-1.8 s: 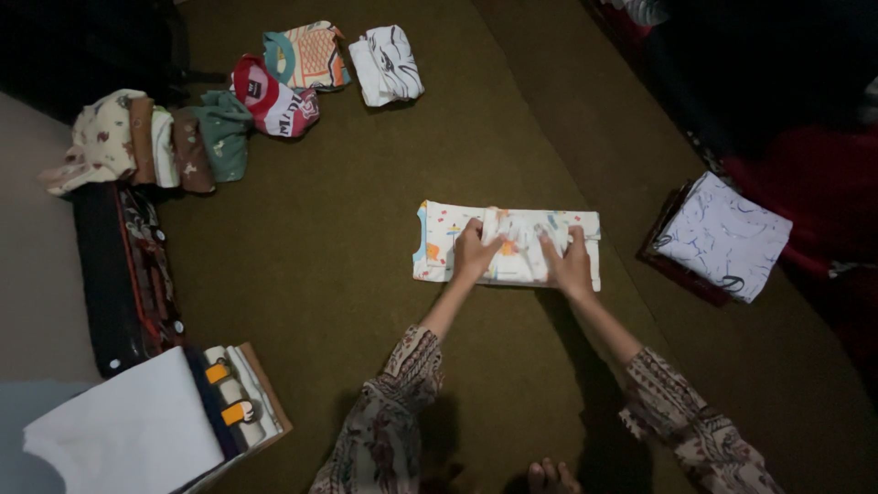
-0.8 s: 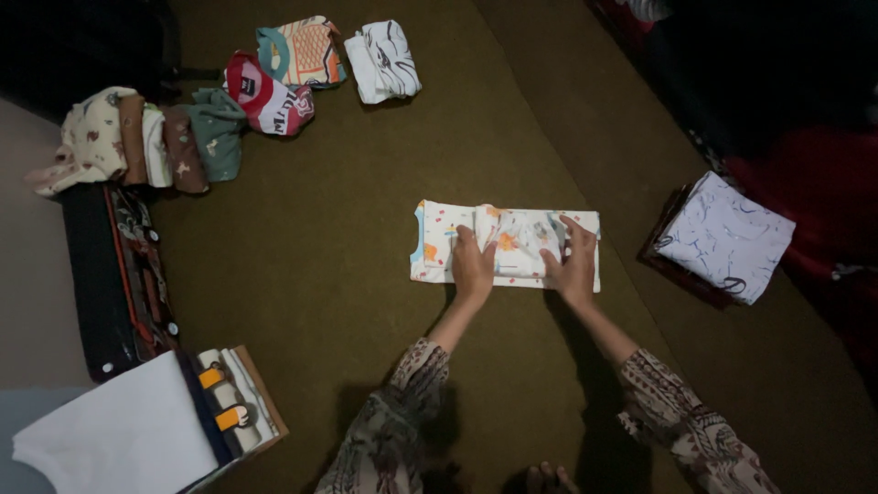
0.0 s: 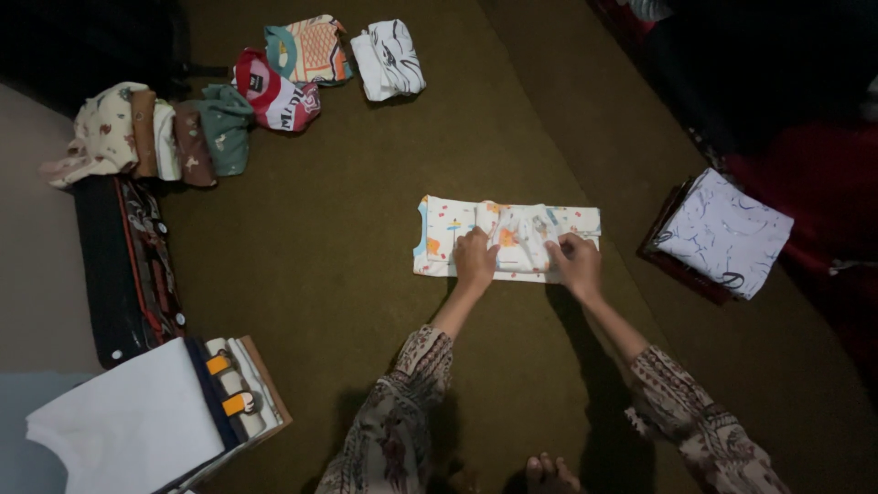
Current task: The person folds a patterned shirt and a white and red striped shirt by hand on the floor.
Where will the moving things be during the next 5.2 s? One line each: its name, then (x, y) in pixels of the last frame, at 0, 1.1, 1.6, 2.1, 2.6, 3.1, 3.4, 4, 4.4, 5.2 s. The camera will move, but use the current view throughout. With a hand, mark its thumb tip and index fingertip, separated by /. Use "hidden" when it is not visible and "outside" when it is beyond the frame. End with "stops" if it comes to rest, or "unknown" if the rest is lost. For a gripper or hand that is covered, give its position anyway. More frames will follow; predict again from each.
left hand: (497, 246)/(483, 237) (499, 252)/(501, 236) (523, 257)/(521, 221) (487, 223)/(475, 220) (491, 225)/(484, 222) (485, 231)/(478, 203) (506, 218)/(490, 197) (523, 228)/(502, 201) (518, 228)/(504, 196) (565, 255)/(559, 215)
right hand: (550, 245)/(556, 245) (545, 262)/(556, 244) (525, 255)/(533, 220) (564, 224)/(575, 221) (556, 225)/(567, 224) (560, 226)/(573, 216) (559, 225)/(570, 213) (531, 233)/(541, 207) (538, 223)/(539, 202) (588, 235)/(606, 234)

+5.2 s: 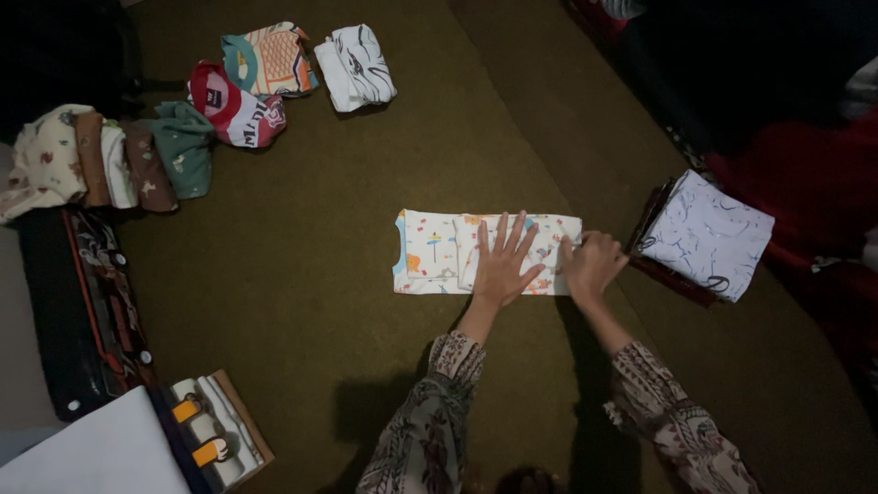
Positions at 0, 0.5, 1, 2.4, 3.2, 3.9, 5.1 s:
white patterned shirt with blue collar: (487, 254) (488, 252) (483, 251) (466, 246) (463, 249) (464, 250) (465, 260)
left hand: (544, 265)/(536, 223) (545, 270)/(532, 222) (536, 267)/(516, 221) (526, 268)/(512, 223) (524, 279)/(506, 232) (522, 280)/(509, 229) (513, 300)/(502, 253)
right hand: (566, 241)/(584, 240) (563, 231)/(579, 242) (557, 228)/(567, 225) (548, 245)/(536, 222) (508, 220)/(521, 195) (540, 267)/(518, 244) (538, 266)/(511, 246)

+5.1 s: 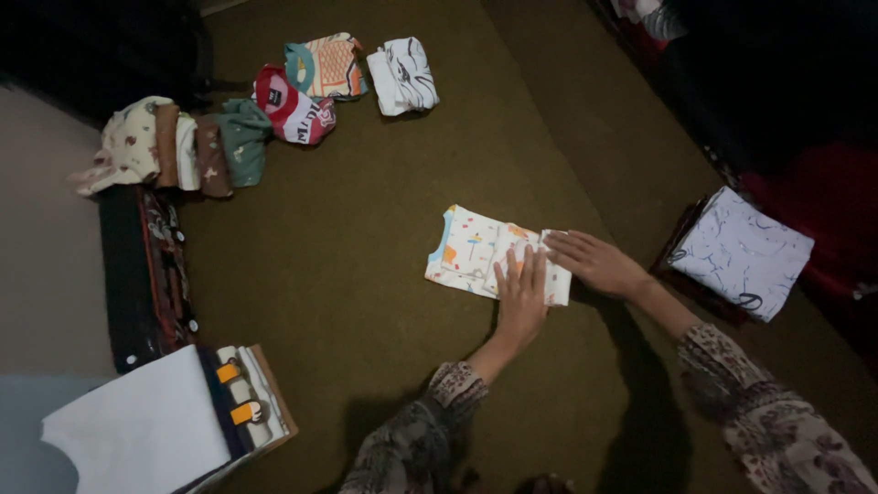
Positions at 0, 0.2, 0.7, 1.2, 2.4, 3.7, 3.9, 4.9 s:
white patterned shirt with blue collar: (499, 258) (499, 259) (498, 267) (502, 265) (472, 251) stops
left hand: (545, 301)/(537, 253) (540, 301)/(540, 257) (527, 324)/(534, 276) (507, 291)/(508, 284) (457, 265)/(450, 264) (492, 258)/(478, 227) (490, 258)/(476, 225) (474, 262)/(443, 234)
right hand: (571, 269)/(546, 247) (575, 276)/(547, 255) (564, 292)/(536, 268) (549, 278)/(541, 253) (491, 232)/(494, 224) (484, 222)/(487, 215) (487, 218)/(492, 209) (471, 237)/(468, 209)

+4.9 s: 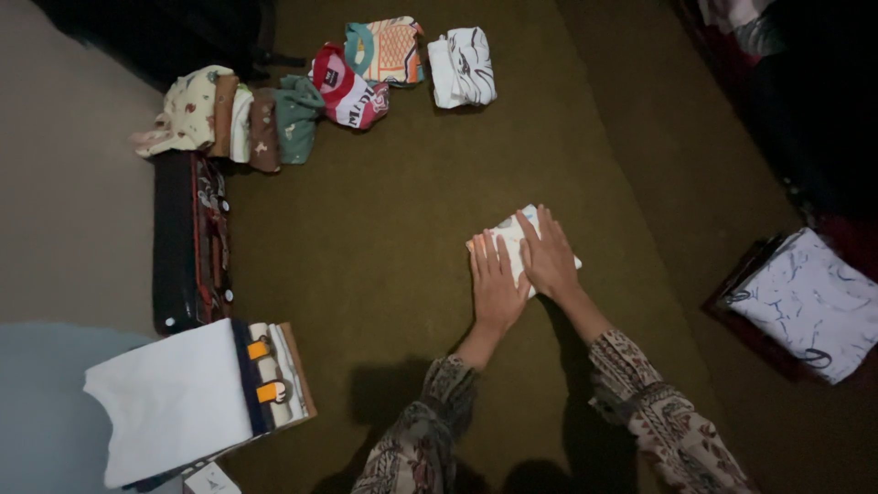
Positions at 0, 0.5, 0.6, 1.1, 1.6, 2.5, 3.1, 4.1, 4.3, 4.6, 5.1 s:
white patterned shirt with blue collar: (519, 251) (516, 253) (518, 254) (522, 254) (559, 255) (548, 276) (545, 275) stops
left hand: (523, 268)/(494, 235) (525, 273)/(498, 239) (525, 273)/(498, 239) (525, 289)/(503, 251) (557, 258)/(542, 236) (517, 256)/(514, 243) (510, 267)/(498, 260) (506, 264)/(502, 253) (503, 268)/(494, 256) (502, 272)/(495, 271) (535, 284)/(511, 251)
right hand: (522, 242)/(522, 212) (530, 253)/(558, 223) (533, 250)/(565, 224) (528, 251)/(554, 239) (567, 259)/(596, 238) (531, 307)/(532, 271) (582, 263)/(586, 248) (574, 254)/(581, 245) (573, 256)/(582, 246) (573, 262)/(573, 253) (551, 276)/(565, 244)

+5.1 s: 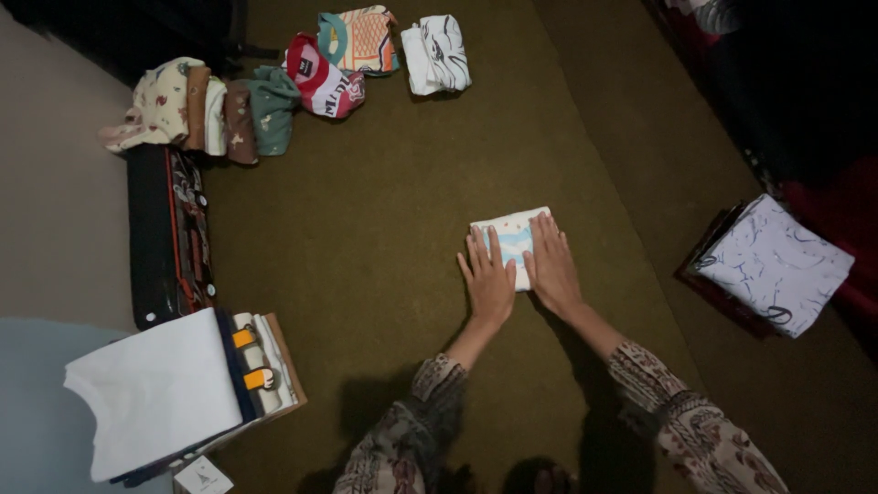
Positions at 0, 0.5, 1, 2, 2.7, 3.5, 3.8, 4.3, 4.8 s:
left hand: (512, 257)/(487, 226) (481, 234)/(477, 239) (485, 230)/(480, 245) (479, 232)/(475, 232) (472, 234)/(471, 233) (476, 245)/(477, 240) (474, 247)/(474, 243) (466, 231)/(471, 241) (481, 243)/(475, 248)
right hand: (526, 249)/(538, 217) (563, 233)/(562, 229) (538, 245)/(551, 237) (542, 241)/(544, 237) (550, 235)/(550, 232) (551, 233)/(552, 231) (549, 235)/(551, 237) (553, 229)/(558, 229) (547, 229)/(555, 231)

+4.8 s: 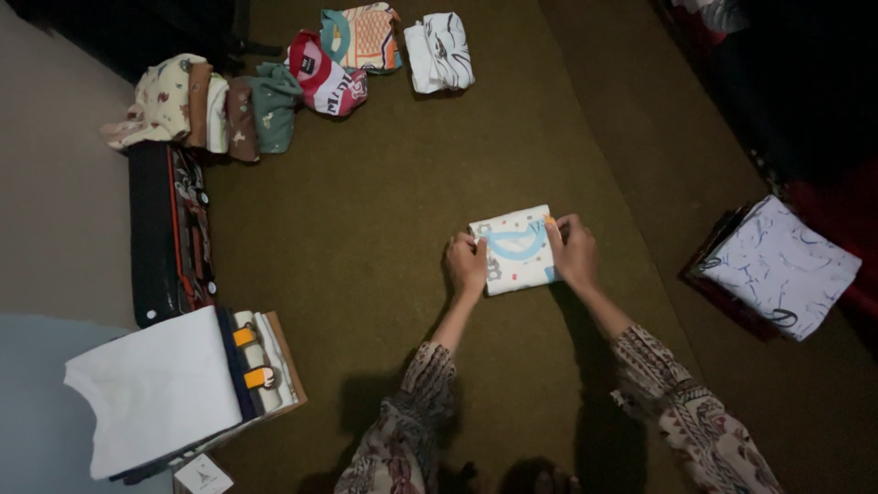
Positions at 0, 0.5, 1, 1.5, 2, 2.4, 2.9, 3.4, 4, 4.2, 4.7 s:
white patterned shirt with blue collar: (517, 250) (515, 248) (520, 249) (553, 238) (654, 243) (804, 247) (813, 265) (810, 262) (810, 263) (811, 262) (825, 264)
left hand: (483, 242)/(476, 247) (492, 246)/(475, 249) (497, 234)/(486, 242) (524, 220)/(518, 223) (627, 212)/(627, 218) (778, 203)/(770, 203) (798, 219)/(787, 220) (791, 217)/(785, 212) (804, 224)/(803, 193) (875, 284)/outside (824, 276)/(855, 244)
right hand: (549, 228)/(557, 230) (546, 230)/(559, 235) (551, 224)/(556, 230) (601, 221)/(599, 228) (723, 242)/(705, 249) outside/(865, 264) outside/(877, 288) outside outside outside (865, 262)/outside

